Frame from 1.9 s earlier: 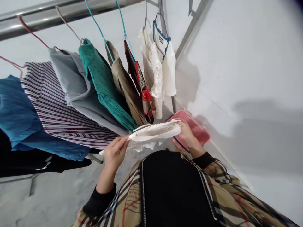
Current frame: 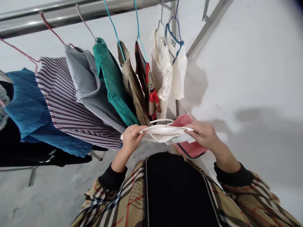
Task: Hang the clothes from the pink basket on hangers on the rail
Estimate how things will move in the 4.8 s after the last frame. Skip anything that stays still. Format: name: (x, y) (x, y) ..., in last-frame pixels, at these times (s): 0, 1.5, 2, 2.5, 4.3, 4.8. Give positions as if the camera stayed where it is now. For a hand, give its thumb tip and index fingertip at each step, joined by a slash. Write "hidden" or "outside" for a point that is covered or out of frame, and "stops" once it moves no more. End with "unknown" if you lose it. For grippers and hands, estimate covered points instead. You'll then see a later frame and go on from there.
plain cream top: (162, 134) hidden hidden (193, 34) hidden hidden
white wire hanger: (163, 124) hidden hidden (190, 18) hidden hidden
left hand: (145, 130)/(146, 127) (146, 142)/(146, 136) (147, 144)/(148, 138) (149, 147)/(149, 141) (76, 184)/(79, 177) (82, 170)/(82, 164)

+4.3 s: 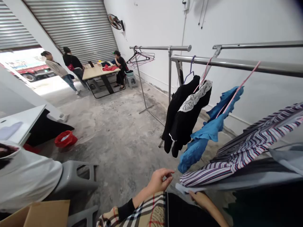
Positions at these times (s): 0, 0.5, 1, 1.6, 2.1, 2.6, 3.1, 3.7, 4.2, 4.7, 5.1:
black top with rose detail: (176, 107) (176, 107) (176, 107) (176, 107) (176, 107) (176, 107) (173, 109) (167, 109) (169, 105) (165, 109) (164, 114)
left hand: (172, 177)/(175, 173) (182, 175)/(185, 170) (191, 179)/(193, 173) (171, 147)/(172, 143) (173, 126)/(164, 112) (171, 124)/(173, 122) (182, 97)/(181, 88) (175, 101)/(177, 100) (172, 103)/(171, 102) (164, 104)/(167, 102) (165, 107)/(167, 104)

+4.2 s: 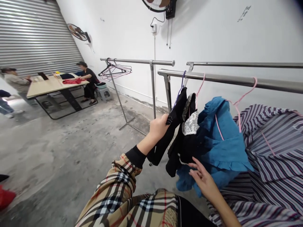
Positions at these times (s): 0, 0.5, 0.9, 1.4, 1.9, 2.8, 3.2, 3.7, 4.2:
black top with rose detail: (169, 126) (169, 134) (167, 140) (167, 176) (182, 178) (195, 182) (195, 182) (196, 184) (197, 185)
black top with white lace collar: (187, 136) (187, 136) (187, 136) (187, 136) (187, 136) (185, 135) (183, 135) (184, 130) (186, 142)
left hand: (169, 121)/(168, 120) (162, 125)/(166, 122) (164, 129)/(165, 125) (175, 169)/(180, 173) (191, 132)/(193, 121) (192, 139)/(191, 126) (179, 131)/(182, 131) (173, 137)/(177, 137) (187, 124)/(191, 119)
right hand: (191, 169)/(192, 158) (191, 170)/(192, 159) (191, 173)/(190, 160) (177, 190)/(179, 162) (194, 182)/(189, 185) (203, 184)/(202, 191) (203, 183)/(202, 191) (202, 184)/(204, 195) (203, 185)/(201, 189)

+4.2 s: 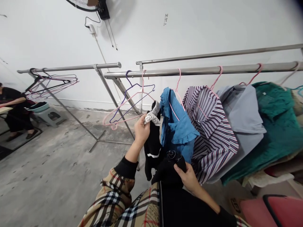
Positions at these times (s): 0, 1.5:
black top with rose detail: (169, 168) (199, 169)
black top with white lace collar: (153, 136) (191, 180)
left hand: (148, 120)/(150, 115) (185, 133)/(182, 134)
right hand: (173, 164)/(174, 169) (197, 179)/(200, 179)

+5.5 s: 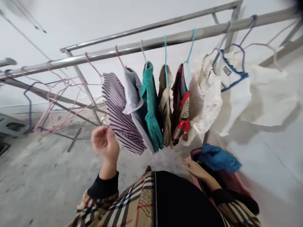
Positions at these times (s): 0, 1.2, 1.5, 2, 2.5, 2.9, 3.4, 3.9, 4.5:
striped shirt: (118, 117) (113, 122) (116, 118) (125, 115) (138, 144) (141, 154) (149, 155) (155, 152) (147, 147)
light grey shirt: (136, 104) (136, 104) (136, 104) (136, 104) (136, 104) (136, 104) (136, 104) (134, 111) (121, 120)
pink plastic hanger: (100, 76) (94, 83) (101, 98) (62, 104) (19, 94) (74, 94) stops
left hand: (112, 129)/(106, 126) (108, 131)/(108, 132) (114, 137)/(116, 133) (59, 135)/(46, 133) outside (83, 136)/(61, 139) (140, 107)/(124, 91) (134, 103)/(139, 104) (121, 117)/(123, 112)
right hand: (180, 163)/(177, 160) (106, 135)/(107, 130) (104, 133)/(105, 131) (125, 126)/(126, 125) (127, 125)/(131, 128) (140, 144)/(148, 150) (148, 151)/(153, 159) (159, 135)/(161, 143) (145, 130)/(150, 138)

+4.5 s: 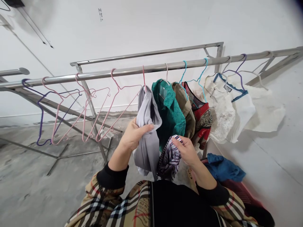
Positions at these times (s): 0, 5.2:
light grey shirt: (148, 129) (247, 195)
pale pink wire hanger: (167, 81) (170, 94)
left hand: (155, 126)/(151, 121) (189, 124)/(183, 116)
right hand: (171, 138)/(174, 147) (208, 169)/(207, 166)

